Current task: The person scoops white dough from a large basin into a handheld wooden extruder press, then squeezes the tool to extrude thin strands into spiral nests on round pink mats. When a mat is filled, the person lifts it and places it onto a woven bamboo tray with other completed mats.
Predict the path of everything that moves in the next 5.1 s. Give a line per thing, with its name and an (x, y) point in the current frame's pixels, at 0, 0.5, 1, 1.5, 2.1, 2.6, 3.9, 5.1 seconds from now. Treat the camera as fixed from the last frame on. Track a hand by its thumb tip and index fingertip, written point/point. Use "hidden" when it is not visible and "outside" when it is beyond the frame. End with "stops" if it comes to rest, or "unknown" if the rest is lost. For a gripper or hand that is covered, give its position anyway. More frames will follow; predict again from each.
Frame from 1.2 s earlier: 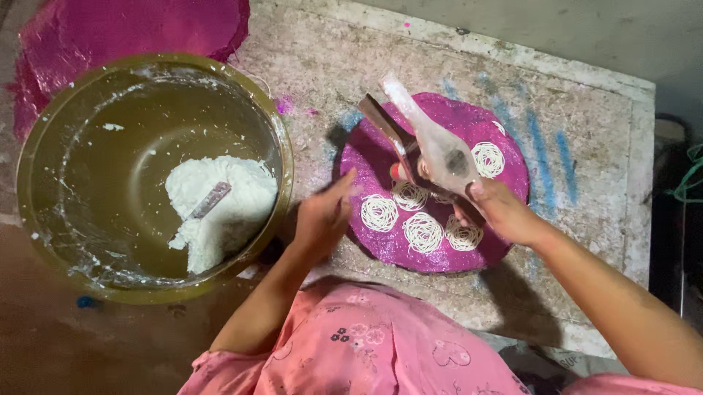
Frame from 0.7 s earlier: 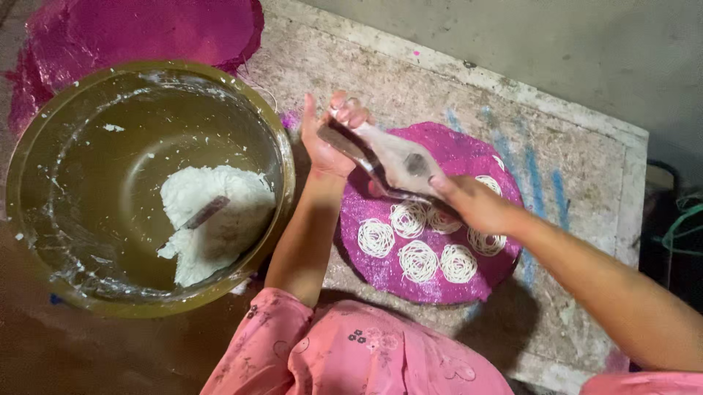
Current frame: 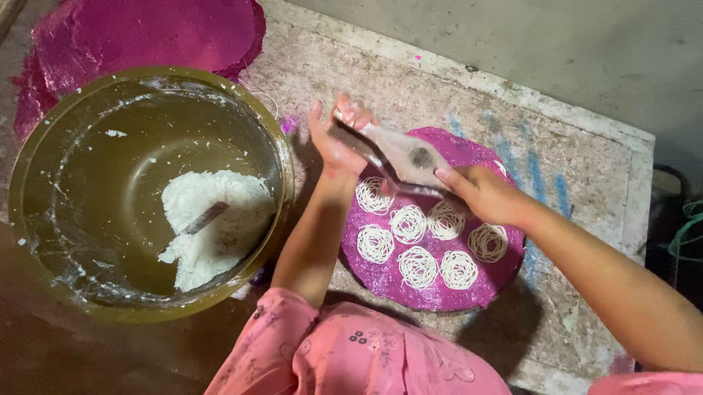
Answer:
wooden extruder press: (406, 160) (405, 149) (422, 162) (420, 139) (427, 121) (438, 114) (452, 161) (514, 166)
left hand: (314, 102)/(340, 114) (348, 135)/(372, 151) (333, 93)/(375, 85) (342, 75)/(362, 92) (348, 62)/(371, 73) (372, 110)/(379, 115) (376, 97)/(393, 116) (390, 148)/(403, 142)
right hand: (441, 172)/(446, 200) (437, 166)/(440, 191) (462, 167)/(453, 206) (450, 148)/(455, 173) (460, 133)/(465, 157) (464, 136)/(465, 158) (485, 170)/(485, 191) (541, 211)/(507, 213)

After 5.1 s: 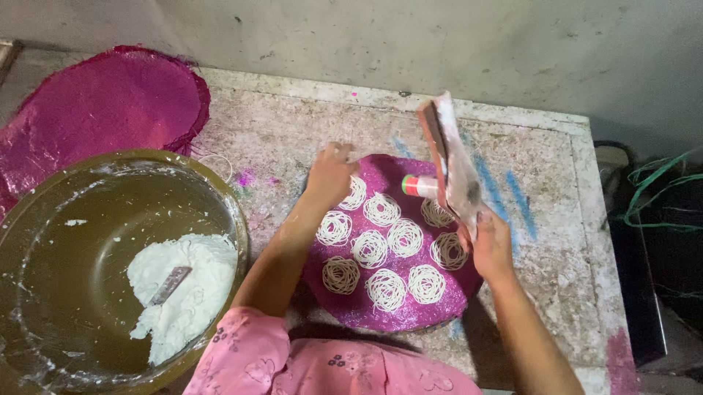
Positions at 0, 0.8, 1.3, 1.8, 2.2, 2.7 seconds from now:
wooden extruder press: (454, 176) (481, 205) (267, 337) outside (110, 327) (44, 308)
flat dough spatula: (169, 285) (169, 285) (169, 285) (169, 285) (181, 274) (193, 262)
left hand: (344, 180)/(356, 172) (337, 173)/(341, 163) (308, 357)/(314, 348) outside/(150, 394) (120, 346)/(151, 328) (59, 334)/(65, 318)
right hand: (485, 213)/(460, 219) (506, 261)/(464, 254) (339, 387)/(360, 337) outside (165, 261)/(125, 264) (222, 267)/(217, 253)

